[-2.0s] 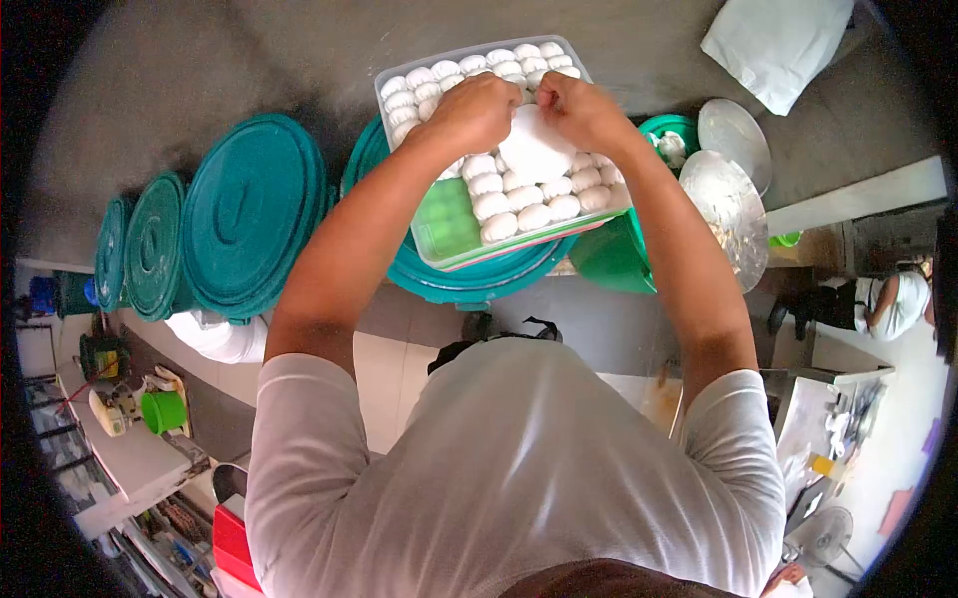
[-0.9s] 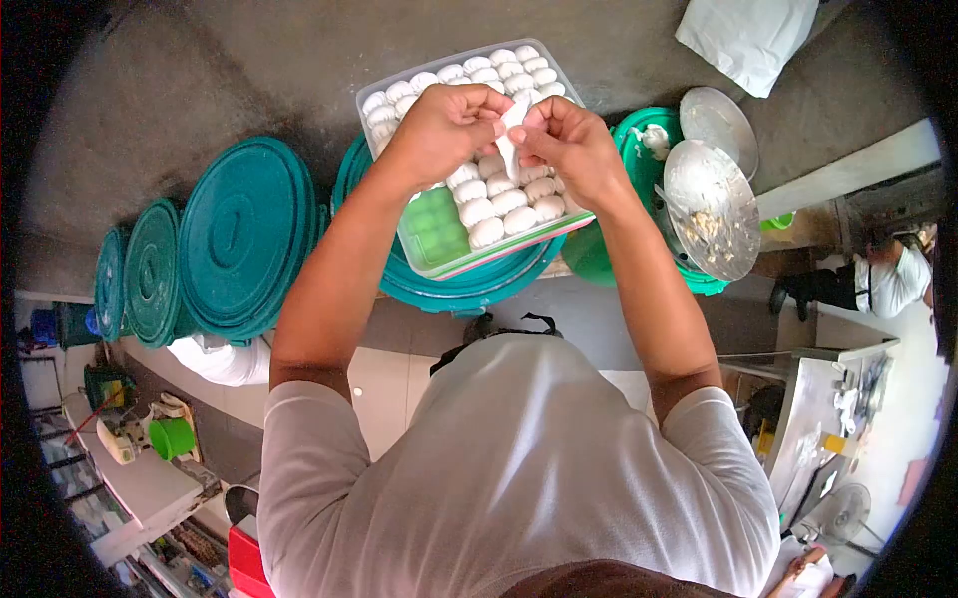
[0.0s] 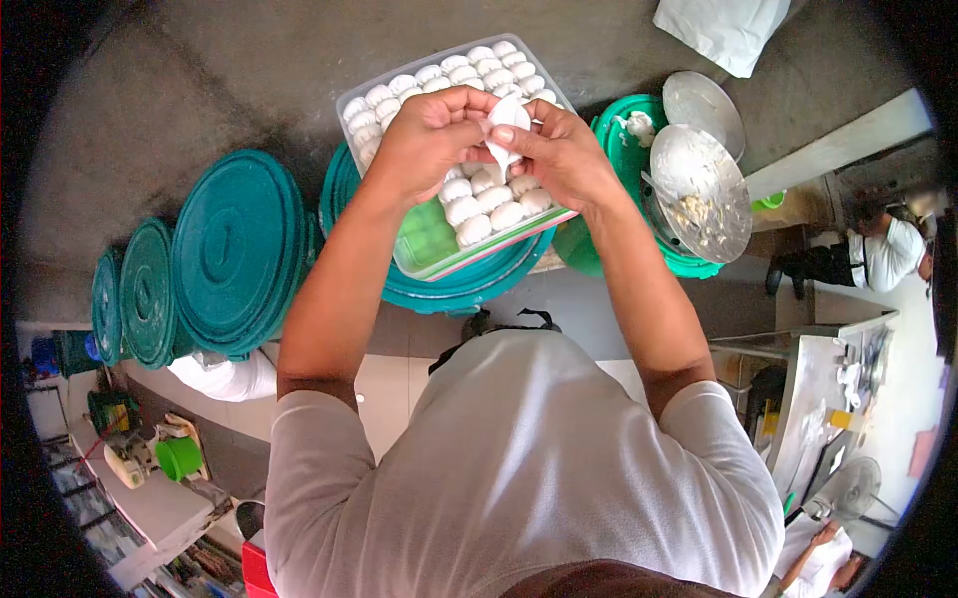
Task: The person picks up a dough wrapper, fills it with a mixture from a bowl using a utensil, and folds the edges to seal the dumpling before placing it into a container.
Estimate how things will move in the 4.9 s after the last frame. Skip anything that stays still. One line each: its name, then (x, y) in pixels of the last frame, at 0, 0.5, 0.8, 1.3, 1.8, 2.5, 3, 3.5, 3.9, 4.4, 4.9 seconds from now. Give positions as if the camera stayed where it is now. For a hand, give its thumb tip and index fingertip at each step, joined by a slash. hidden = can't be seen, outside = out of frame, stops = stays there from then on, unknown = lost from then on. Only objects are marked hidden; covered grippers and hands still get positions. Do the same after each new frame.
stack of white dough wrappers: (506, 132) (498, 117) (489, 114) (519, 141) stops
white dough wrapper / dumpling: hidden (515, 127) (617, 151) (732, 256) (731, 297) (731, 285) (732, 275) (733, 278) (738, 281) (747, 268) (743, 246)
flat metal filling spatula: hidden hidden hidden (715, 207) (707, 213) (712, 218) (737, 260) (745, 268) (755, 274) hidden hidden
left hand: (488, 121)/(501, 109) (464, 102)/(486, 84) (466, 99)/(486, 79) (659, 187)/(675, 168) (681, 209)/(682, 208) (685, 213)/(687, 213) (705, 249)/(711, 245) (710, 264)/(718, 262) (723, 258)/(731, 260) (717, 237)/(717, 222) (734, 257)/(729, 225)
right hand: (500, 128)/(506, 116) (538, 124)/(520, 111) (634, 140)/(613, 124) (760, 254)/(742, 241) (757, 292)/(740, 284) (755, 277)/(738, 269) (752, 266)/(737, 258) (752, 271)/(738, 263) (759, 274)/(741, 266) (765, 261)/(751, 251) (746, 273)/(755, 232)

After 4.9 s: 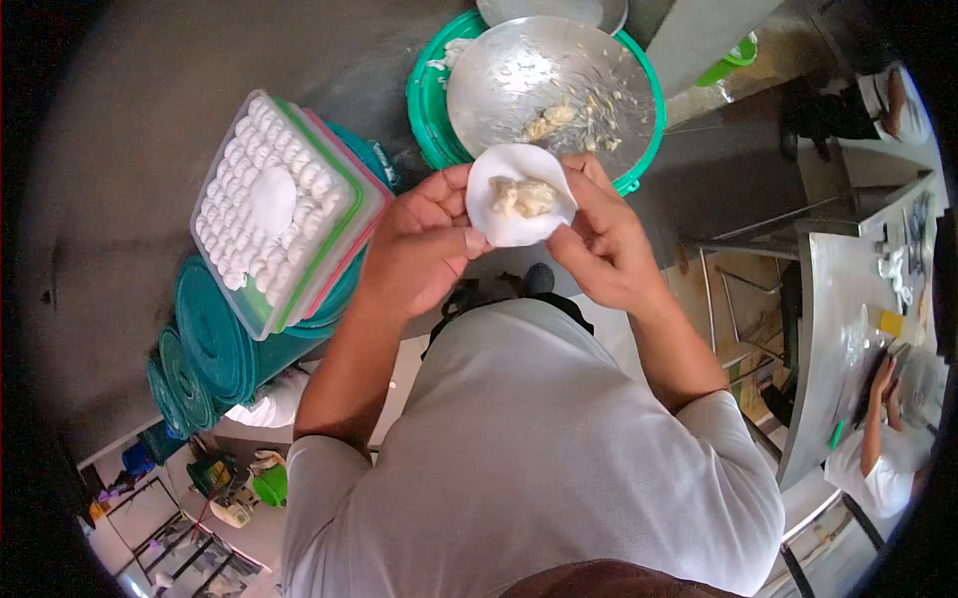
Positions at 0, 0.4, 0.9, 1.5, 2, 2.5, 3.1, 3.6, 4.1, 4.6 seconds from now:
white dough wrapper / dumpling: (519, 194) (392, 279) (282, 325) (251, 355) (257, 352) (264, 355) (269, 346) (259, 345) (271, 344) (250, 312)
left hand: (483, 230)/(494, 167) (446, 288)/(409, 224) (324, 333)/(285, 292) (284, 358)/(248, 326) (274, 364)/(256, 326) (289, 361)/(270, 334) (278, 345)/(262, 319) (271, 338)/(262, 320) (269, 328)/(258, 320) (245, 311)/(250, 274)
right hand: (549, 231)/(535, 160) (433, 293)/(433, 186) (316, 311)/(303, 298) (269, 347)/(254, 329) (295, 354)/(271, 341) (279, 355)/(267, 339) (291, 345)/(278, 334) (263, 339)/(262, 324) (283, 331)/(279, 319) (258, 313)/(260, 296)

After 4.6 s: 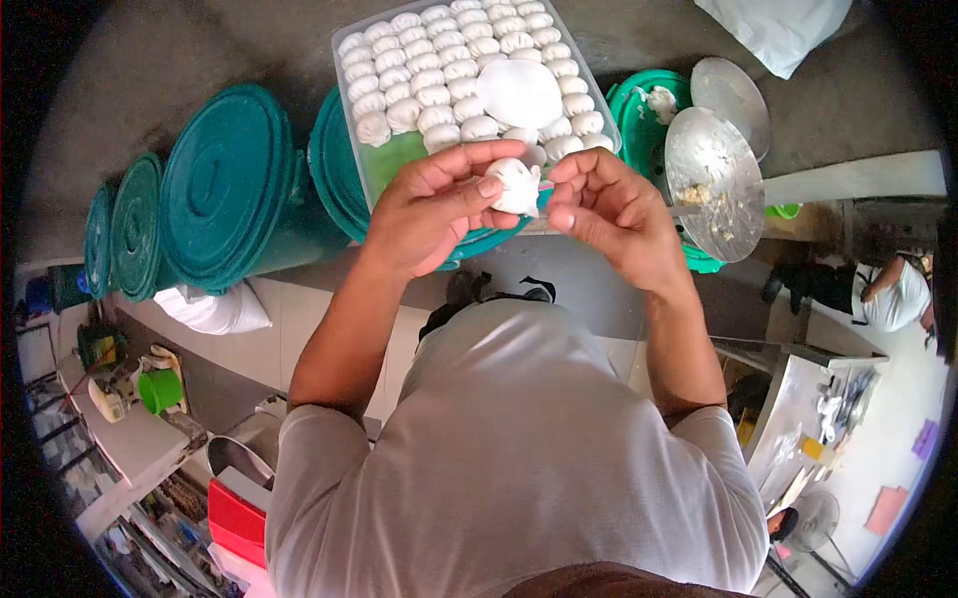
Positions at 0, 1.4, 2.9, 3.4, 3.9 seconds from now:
white dough wrapper / dumpling: (513, 187) (406, 132) stops
left hand: (495, 180)/(517, 145) (400, 141)/(407, 113) (492, 62)/(502, 59) (505, 65)/(514, 57) (499, 65)/(508, 58)
right hand: (552, 198)/(555, 181) (530, 100)/(540, 105) (526, 43)/(537, 34) (523, 72)/(525, 69) (524, 69)/(528, 70)

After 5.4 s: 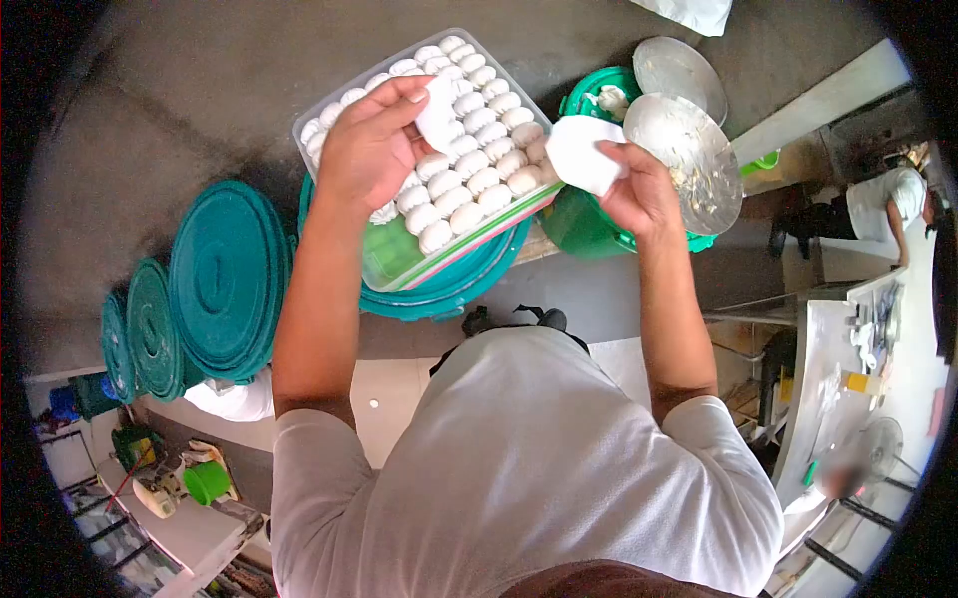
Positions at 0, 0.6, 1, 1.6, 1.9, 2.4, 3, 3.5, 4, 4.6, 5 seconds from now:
stack of white dough wrappers: (436, 112) (480, 146) stops
white dough wrapper / dumpling: (585, 154) (726, 236) (732, 259) (733, 257) (731, 256) (731, 248) (730, 252) (727, 250) (728, 246) (733, 255) (729, 229)
flat metal filling spatula: hidden (707, 204) (709, 185) (703, 187) (698, 204) (735, 220) (740, 236) (732, 246) (737, 243) (737, 240) (643, 164)
left hand: (415, 92)/(428, 77) (656, 192)/(663, 169) (670, 194)/(670, 184) (668, 184)/(677, 180) (665, 203)/(672, 198) (697, 219)/(706, 216) (705, 229)/(719, 227) (692, 241)/(701, 237) (697, 239)/(706, 236) (704, 236)/(717, 235) (723, 219)/(722, 217)
right hand: (607, 141)/(585, 123) (755, 232)/(740, 220) (755, 250)/(737, 241) (752, 248)/(736, 242) (750, 244)/(733, 238) (752, 236)/(735, 230) (752, 242)/(733, 235) (749, 238)/(730, 231) (750, 235)/(731, 227) (753, 243)/(736, 237) (749, 221)/(732, 210)

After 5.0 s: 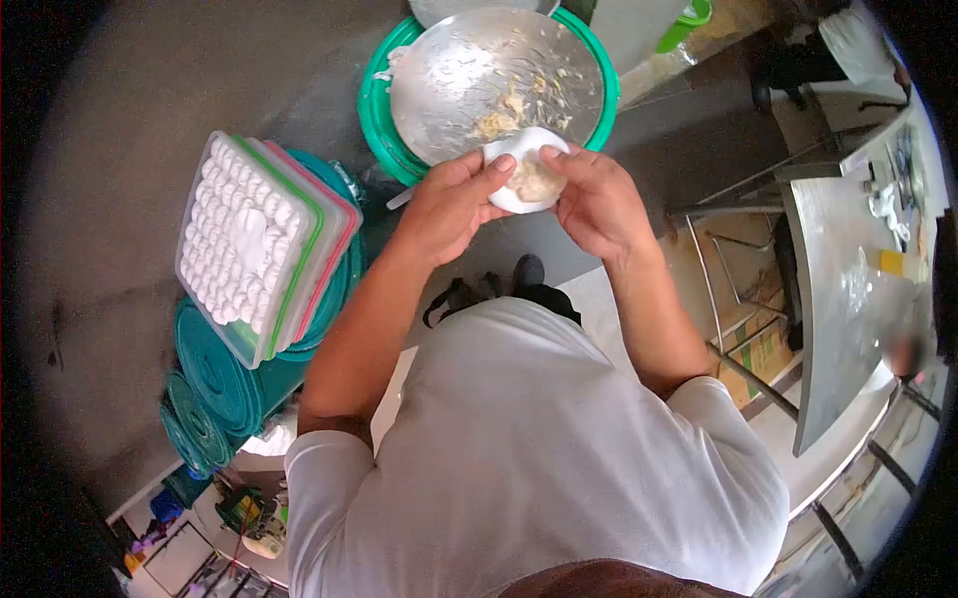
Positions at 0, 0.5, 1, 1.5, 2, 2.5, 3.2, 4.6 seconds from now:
white dough wrapper / dumpling: (527, 170) (382, 225) (265, 317) (245, 352) (249, 344) (264, 338) (258, 337) (261, 354)
left hand: (504, 165)/(519, 153) (399, 275)/(402, 219) (275, 328)/(264, 288) (264, 352)/(242, 327) (263, 352)/(251, 326) (277, 344)/(258, 322) (262, 340)/(249, 321) (250, 337)/(242, 333)
right hand: (549, 145)/(525, 139) (416, 258)/(407, 174) (309, 331)/(292, 279) (261, 351)/(253, 342) (274, 345)/(262, 334) (280, 340)/(269, 327) (267, 344)/(260, 330) (257, 347)/(254, 335)

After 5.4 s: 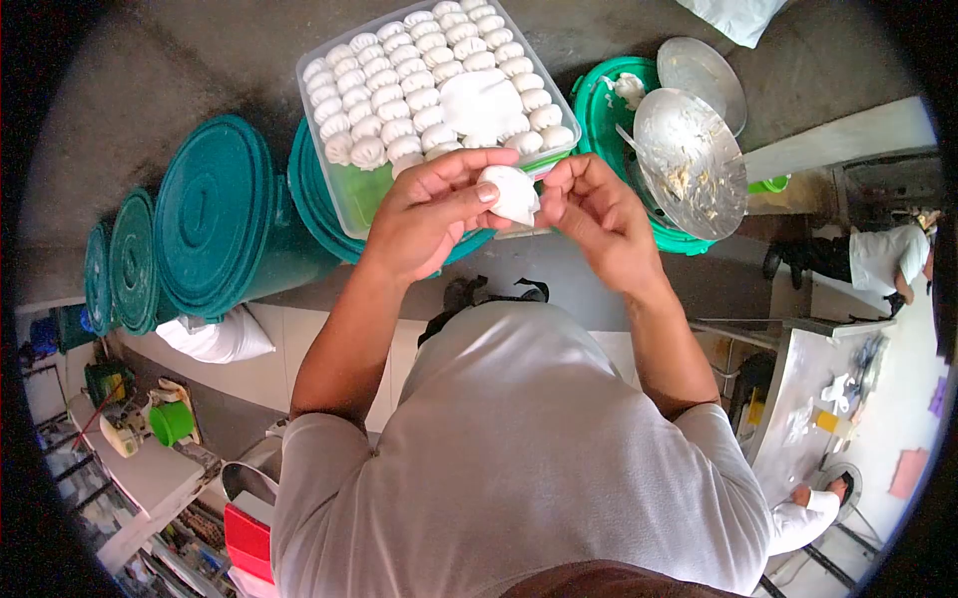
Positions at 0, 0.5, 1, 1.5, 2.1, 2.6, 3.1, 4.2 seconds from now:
stack of white dough wrappers: (482, 105) (482, 105) (482, 105) (482, 105) (482, 105) (482, 105) (482, 105) (458, 101)
white dough wrapper / dumpling: (509, 194) (502, 191) (395, 138) (268, 134) (282, 158) (337, 172) hidden (334, 170)
left hand: (492, 180)/(513, 154) (512, 193)/(513, 160) (420, 139)/(411, 105) (291, 123)/(273, 97) (293, 156)/(278, 128) (338, 173)/(341, 145) (349, 169)/(329, 124) (340, 118)/(331, 101)
right hand: (544, 196)/(548, 181) (527, 167)/(528, 194) (435, 95)/(456, 127) (290, 98)/(320, 100) (345, 141)/(347, 130) (364, 148)/(359, 139) (371, 146)/(367, 137) (467, 120)/(469, 107)

